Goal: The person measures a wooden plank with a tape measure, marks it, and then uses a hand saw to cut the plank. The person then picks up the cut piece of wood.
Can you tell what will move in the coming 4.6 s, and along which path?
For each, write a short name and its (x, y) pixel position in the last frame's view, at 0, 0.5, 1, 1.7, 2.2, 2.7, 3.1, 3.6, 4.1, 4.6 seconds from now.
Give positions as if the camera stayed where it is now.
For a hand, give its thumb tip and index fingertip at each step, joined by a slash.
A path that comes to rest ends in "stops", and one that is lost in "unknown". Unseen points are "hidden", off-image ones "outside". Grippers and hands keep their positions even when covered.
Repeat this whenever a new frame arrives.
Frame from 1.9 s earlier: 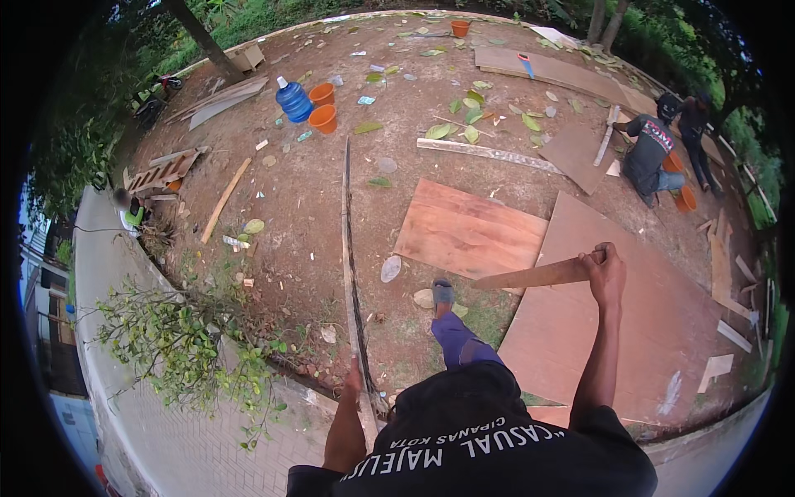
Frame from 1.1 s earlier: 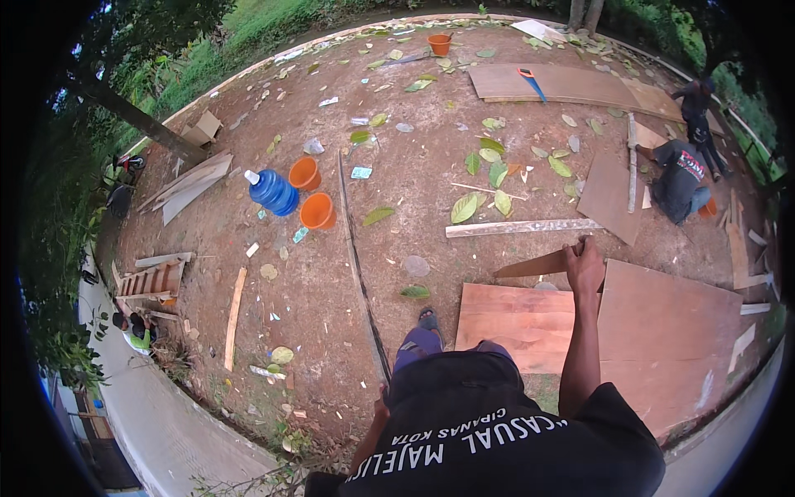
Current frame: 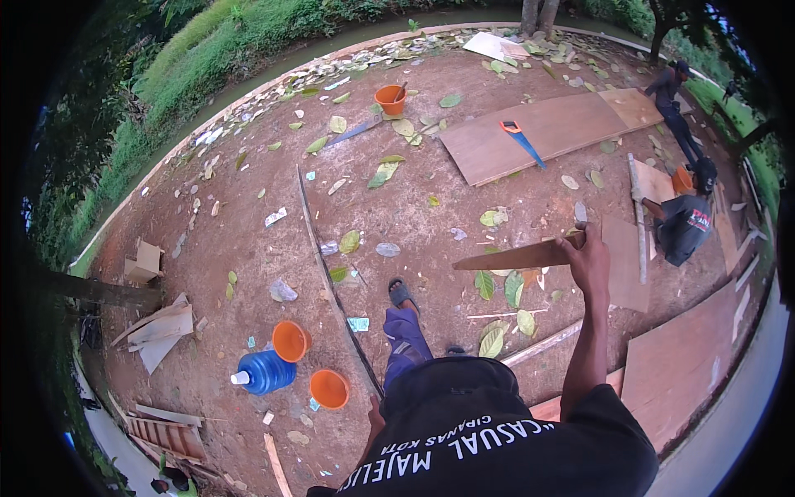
long wooden plank: (333, 298) (311, 239) (301, 163) (298, 106) (326, 64) (359, 58) stops
short wooden plank: (522, 257) (449, 168) (437, 108) (399, 82) (399, 76) (399, 70) (375, 80) (369, 96) (366, 93) (348, 80)
left hand: (373, 390)/(386, 405) (314, 280)/(323, 305) (305, 203)/(315, 229) (297, 125)/(300, 143) (308, 89)/(307, 106) (328, 74)/(320, 90) (337, 71)/(330, 82) (335, 68)/(327, 77) (335, 63)/(329, 73) (329, 65)/(324, 75)
right hand: (559, 241)/(577, 228) (484, 162)/(499, 155) (465, 83)/(476, 80) (403, 71)/(410, 67) (402, 70)/(407, 71) (410, 66)/(417, 65) (371, 80)/(378, 78) (357, 97)/(362, 97) (355, 93)/(360, 95) (321, 86)/(334, 86)

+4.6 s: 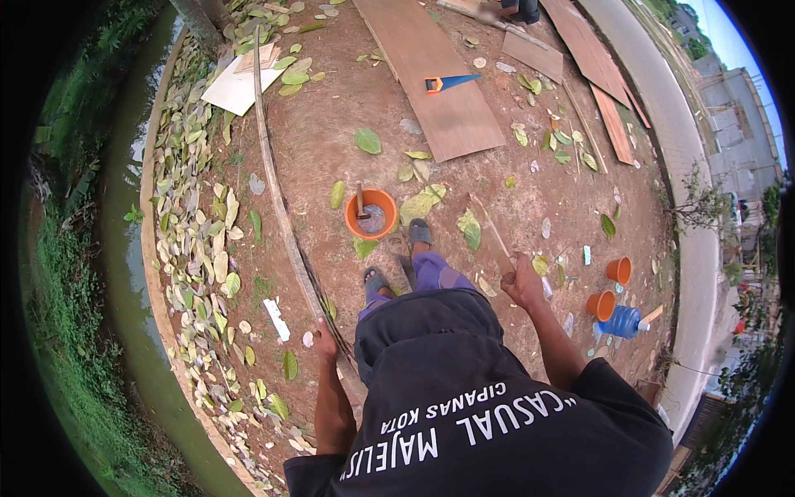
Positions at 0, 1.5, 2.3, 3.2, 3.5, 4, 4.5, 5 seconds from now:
long wooden plank: (296, 255) (299, 235) (269, 210) (289, 207) (302, 207) (315, 208) (326, 214) (331, 217)
short wooden plank: (494, 236) (528, 251) (528, 256) (526, 259) (528, 254) (528, 254) (500, 267) (488, 236)
left hand: (321, 319)/(325, 331) (320, 320)/(323, 329) (289, 302)/(288, 317) (301, 307)/(299, 323) (306, 307)/(303, 324) (311, 306)/(309, 323) (314, 310)/(314, 327) (320, 302)/(325, 319)
right hand: (507, 281)/(517, 254) (566, 301)/(551, 301) (548, 316)/(536, 317) (529, 320)/(531, 319) (531, 315)/(538, 305) (529, 316)/(546, 305) (486, 346)/(492, 350) (466, 301)/(452, 312)

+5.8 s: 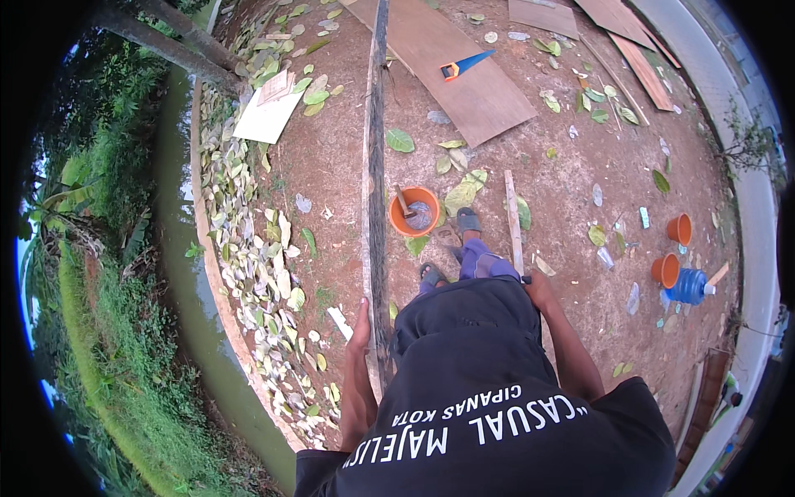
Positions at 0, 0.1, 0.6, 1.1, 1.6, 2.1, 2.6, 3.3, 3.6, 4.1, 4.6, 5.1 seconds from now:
long wooden plank: (375, 236) (376, 225) (361, 192) (191, 230) (170, 382) (215, 352) (298, 298) (393, 238) (432, 199) (410, 147) (476, 85) (476, 85)
left hand: (360, 298)/(379, 303) (362, 296)/(384, 303) (357, 285)/(366, 298) (222, 287)/(238, 300) (161, 415)/(146, 373) (210, 463)/(181, 429) unknown
right hand: (521, 284)/(526, 280) (520, 281)/(527, 272) (509, 273)/(523, 278) (518, 271)/(523, 274) (512, 269)/(517, 270) (493, 242)/(502, 236) (471, 232)/(480, 219) (488, 248)/(503, 231) (480, 216)/(496, 199) (498, 164)/(512, 158) (496, 145)/(508, 140) (473, 127)/(484, 133)

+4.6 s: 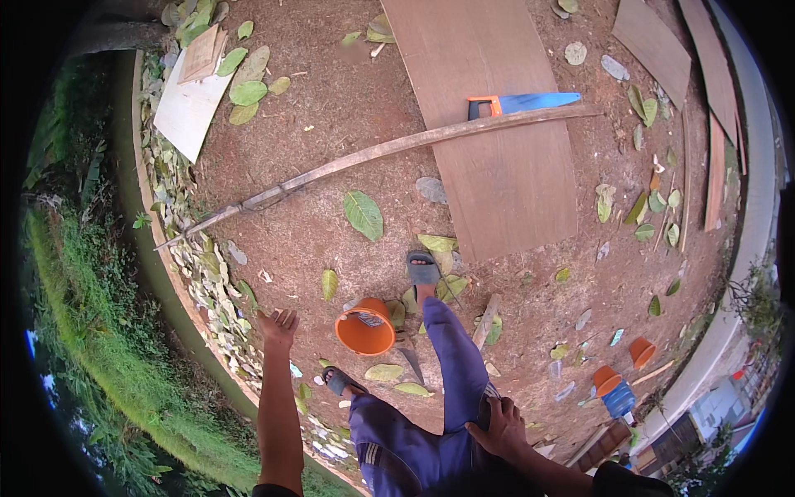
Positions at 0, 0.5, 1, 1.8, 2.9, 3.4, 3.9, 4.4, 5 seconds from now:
left hand: (256, 309)/(276, 313) (325, 407)/(343, 411) (262, 193)/(291, 218) outside/(238, 2) unknown
right hand: (468, 428)/(494, 398) (462, 362)/(478, 344) (447, 265)/(463, 263) outside outside outside unknown

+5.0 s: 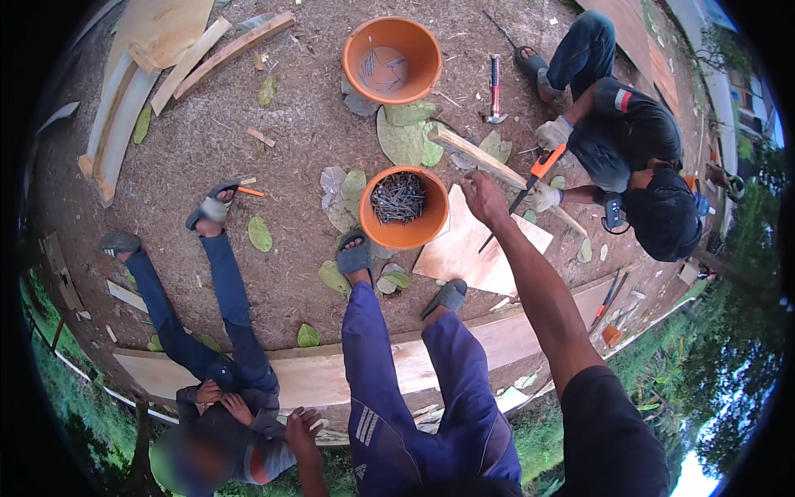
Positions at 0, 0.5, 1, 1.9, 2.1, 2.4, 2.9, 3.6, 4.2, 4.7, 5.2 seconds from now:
yellow and black tape measure: hidden (470, 149) (468, 138) (475, 411) (536, 421) (551, 436) (536, 473) (547, 448) (579, 432) (611, 404) (609, 374)
left hand: (295, 416)/(302, 410) (363, 262)/(358, 250) (366, 261)/(355, 249) (469, 392)/(467, 388) (540, 406)/(534, 399) (560, 423)/(554, 418) (534, 472)/(534, 459) (558, 437)/(556, 433) (588, 425)/(584, 421) (613, 398)/(612, 400) (611, 371)/(607, 367)
right hand: (463, 183)/(468, 179) (467, 131)/(468, 131) (461, 135)/(466, 134) (503, 402)/(486, 400) (546, 413)/(532, 409) (546, 443)/(538, 435) (538, 473)/(538, 464) (545, 445)/(545, 440) (580, 432)/(578, 428) (611, 405)/(611, 400) (612, 393)/(609, 391)

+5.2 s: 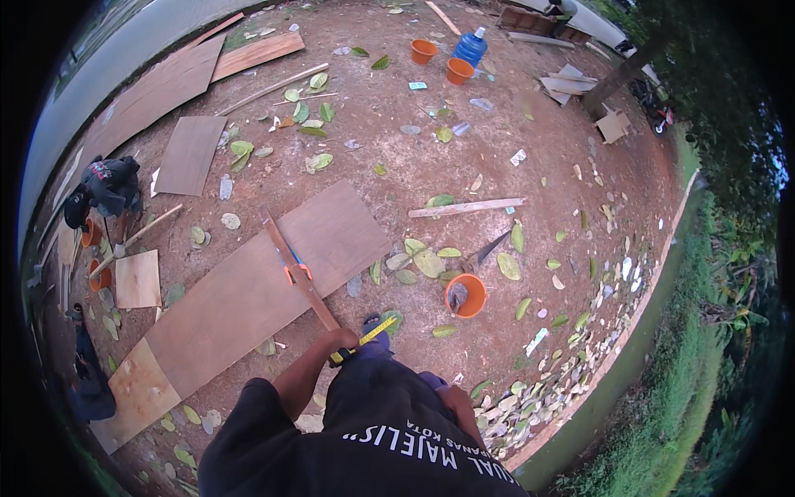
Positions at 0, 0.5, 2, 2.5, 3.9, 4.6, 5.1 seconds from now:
long wooden plank: (325, 317) (325, 317) (325, 317) (325, 317) (325, 317) (325, 317) (313, 349)
yellow and black tape measure: (340, 355) (354, 383) (333, 346) (350, 357) (348, 372) (348, 368) (334, 383)
orange bucket with hammer and nails: (465, 296) (465, 296) hidden hidden (500, 257) (481, 231) (481, 231)
left hand: (358, 349)/(355, 346) (365, 359)/(362, 360) (326, 339)/(331, 343) (341, 352)/(339, 355) (344, 361)/(342, 359) (349, 364)/(347, 363) (328, 370)/(326, 372)
right hand: (427, 393)/(442, 391) (376, 312)/(383, 306) (258, 214)/(263, 213) (310, 240)/(317, 238) (488, 246)/(486, 250) (476, 278)/(480, 273) (477, 262)/(486, 251)

